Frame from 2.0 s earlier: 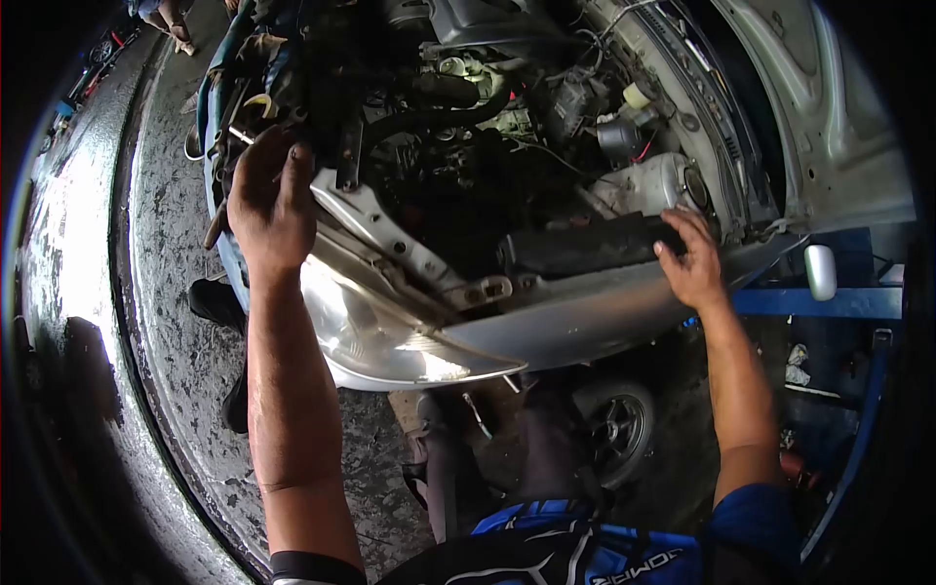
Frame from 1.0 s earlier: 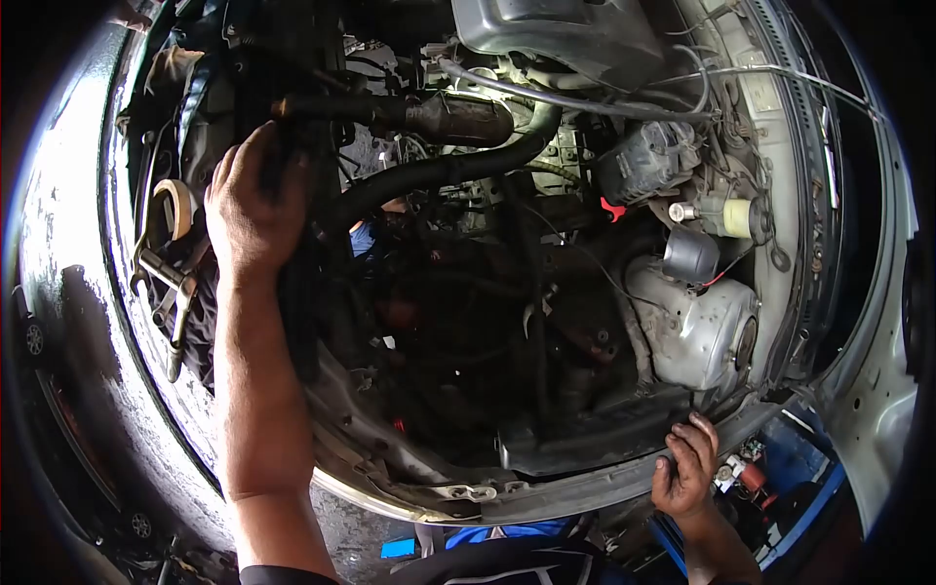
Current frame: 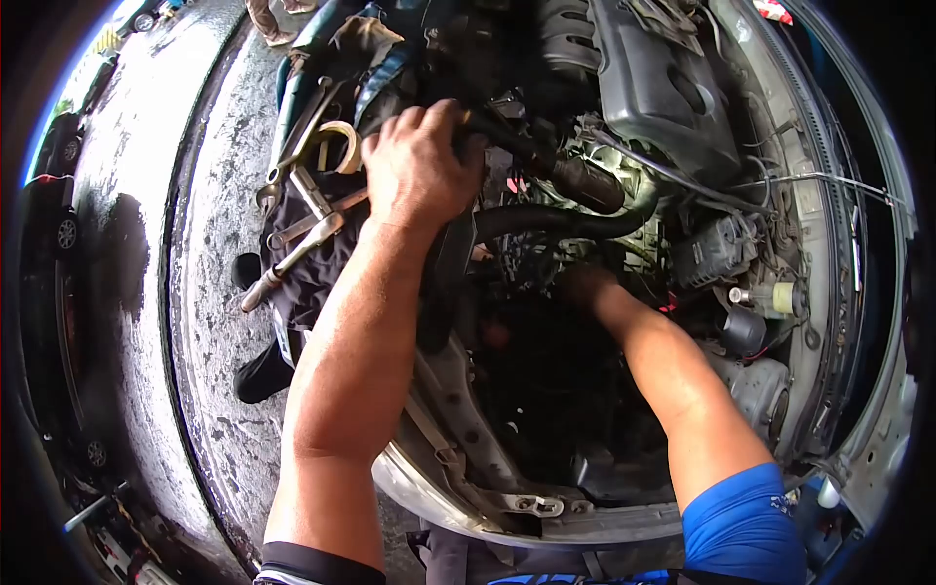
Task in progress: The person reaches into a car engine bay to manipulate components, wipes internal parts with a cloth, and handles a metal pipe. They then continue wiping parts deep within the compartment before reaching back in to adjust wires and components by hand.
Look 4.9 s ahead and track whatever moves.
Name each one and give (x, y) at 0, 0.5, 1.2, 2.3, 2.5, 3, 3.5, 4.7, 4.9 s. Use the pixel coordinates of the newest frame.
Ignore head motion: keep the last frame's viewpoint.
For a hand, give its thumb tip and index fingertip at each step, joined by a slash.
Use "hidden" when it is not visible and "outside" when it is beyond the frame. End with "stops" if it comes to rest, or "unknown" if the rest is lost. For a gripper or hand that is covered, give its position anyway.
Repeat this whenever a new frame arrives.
left hand: (477, 138)/(447, 98) (450, 148)/(412, 103) (453, 151)/(423, 113) (451, 163)/(432, 126) (461, 157)/(427, 122) (454, 151)/(428, 114) stops
right hand: (561, 289)/(563, 285) (550, 291)/(551, 284) (546, 259)/(546, 272) unknown

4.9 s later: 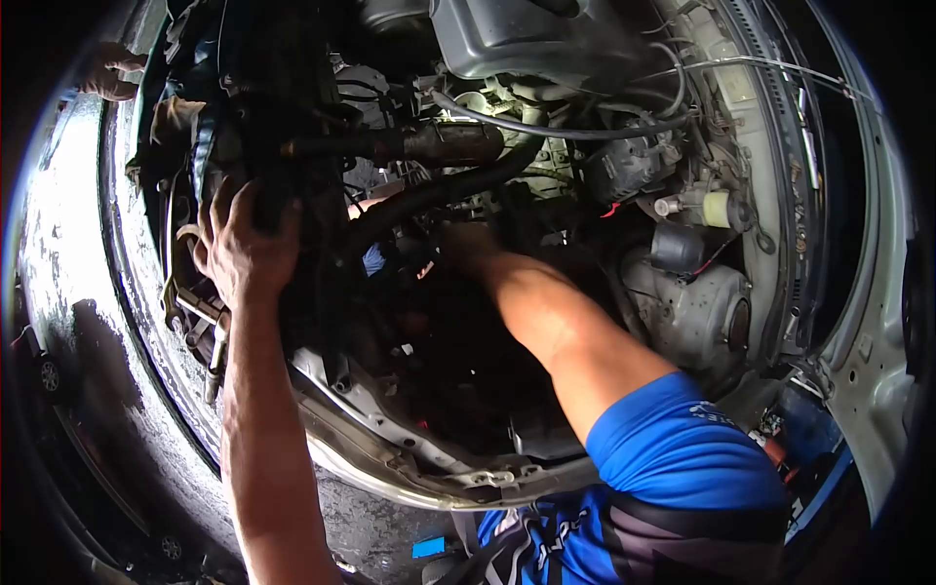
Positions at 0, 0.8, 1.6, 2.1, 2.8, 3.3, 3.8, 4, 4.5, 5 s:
right hand: (434, 229)/(437, 230) (528, 315)/(508, 293) (479, 266)/(467, 249) (443, 238)/(446, 223) unknown

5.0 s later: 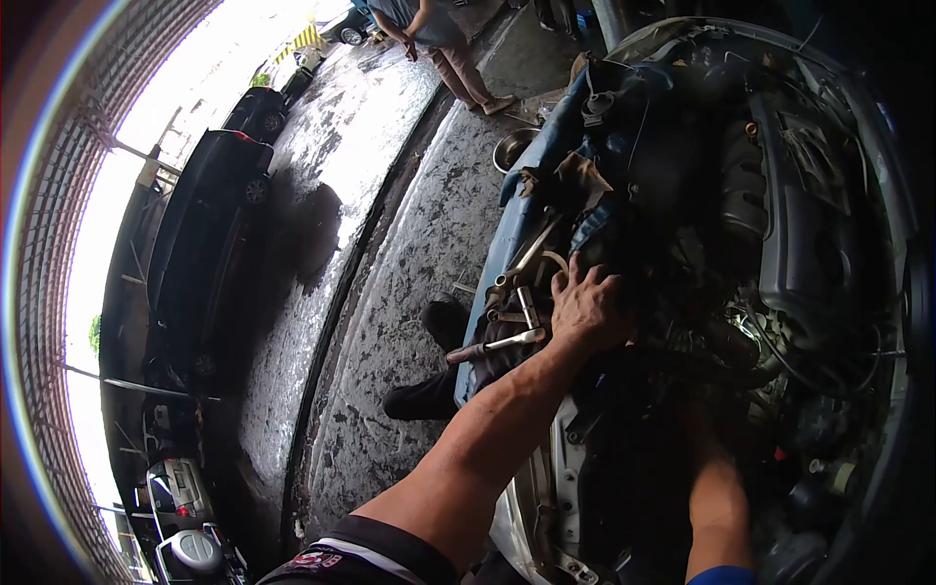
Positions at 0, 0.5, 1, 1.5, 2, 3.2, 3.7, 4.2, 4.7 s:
left hand: (632, 305)/(623, 278) (632, 300)/(626, 278) (633, 302)/(621, 276) (634, 304)/(623, 276) (631, 306)/(620, 275) (634, 299)/(618, 265) (634, 298)/(619, 264) (630, 298)/(613, 266) (603, 279)/(595, 258)

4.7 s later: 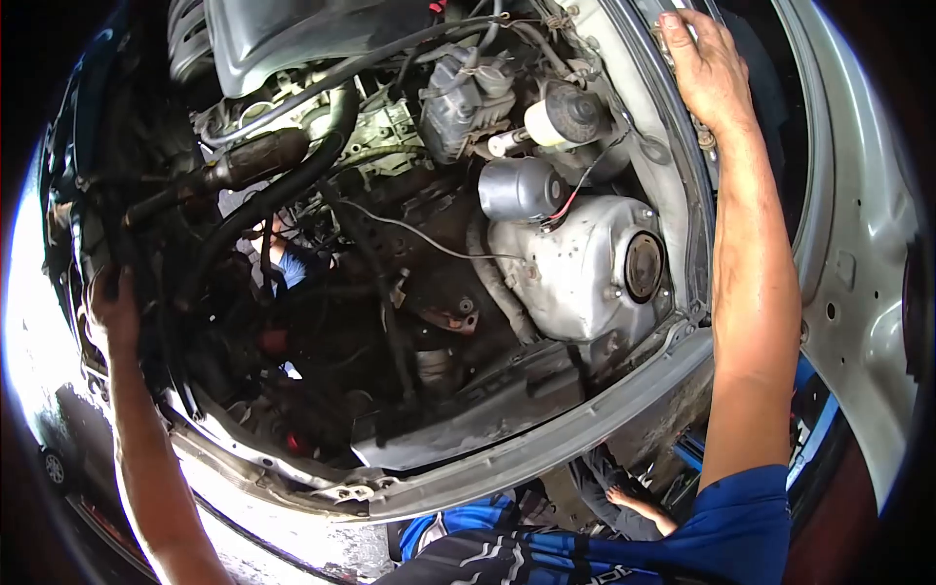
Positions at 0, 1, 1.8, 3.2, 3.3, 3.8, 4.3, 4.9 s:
black wiring harness with connectors: (316, 219) (316, 219) (316, 219) (316, 219) (316, 219) (316, 219) (313, 242) (303, 223)
left hand: (122, 267)/(109, 260) (125, 271)/(108, 262) (117, 288)/(103, 280) (126, 268)/(104, 258) (127, 264)/(103, 254) (123, 263)/(105, 256) (325, 265)/(314, 251) (346, 237)/(339, 230)
right hand: (670, 22)/(687, 17) (669, 21)/(693, 9) (699, 12)/(707, 7) (670, 10)/outside (673, 13)/outside (682, 5)/outside (671, 5)/outside (673, 10)/outside

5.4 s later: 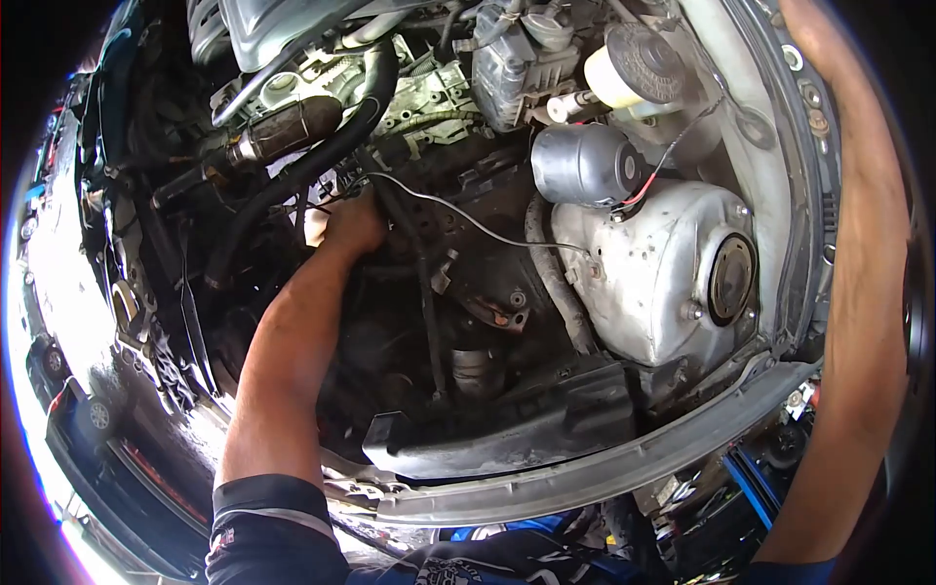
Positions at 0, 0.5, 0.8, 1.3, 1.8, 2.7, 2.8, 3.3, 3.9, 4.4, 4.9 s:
left hand: (383, 214)/(375, 196) (382, 213)/(372, 189) (376, 215)/(372, 176) (374, 220)/(376, 180) (374, 194)/(371, 183) (365, 191)/(370, 198) (363, 190)/(366, 199) (356, 192)/(354, 193) (366, 190)/(364, 195) stops

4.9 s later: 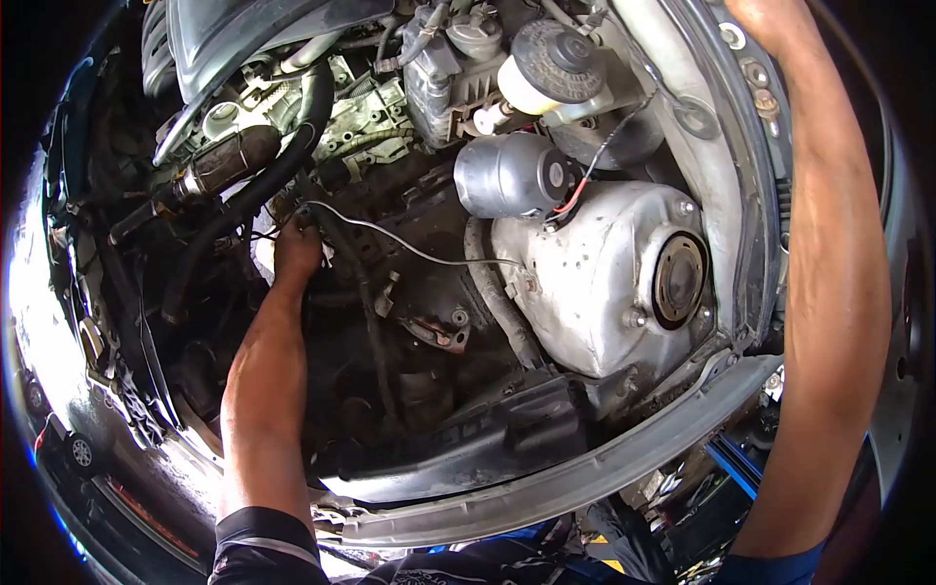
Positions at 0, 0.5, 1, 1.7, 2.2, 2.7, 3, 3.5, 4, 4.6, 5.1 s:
black wiring harness with connectors: (295, 211) (288, 217) (284, 223) (289, 221) (291, 220) (295, 213) (296, 210) (297, 213) (283, 231) (282, 234) (288, 225)
left hand: (310, 221)/(307, 215) (312, 223)/(309, 218) (310, 224)/(305, 217) (324, 230)/(319, 227) (325, 232)/(324, 238) (327, 229)/(325, 236) (325, 219)/(323, 228) (333, 230)/(329, 235) (337, 246)/(330, 238) stops

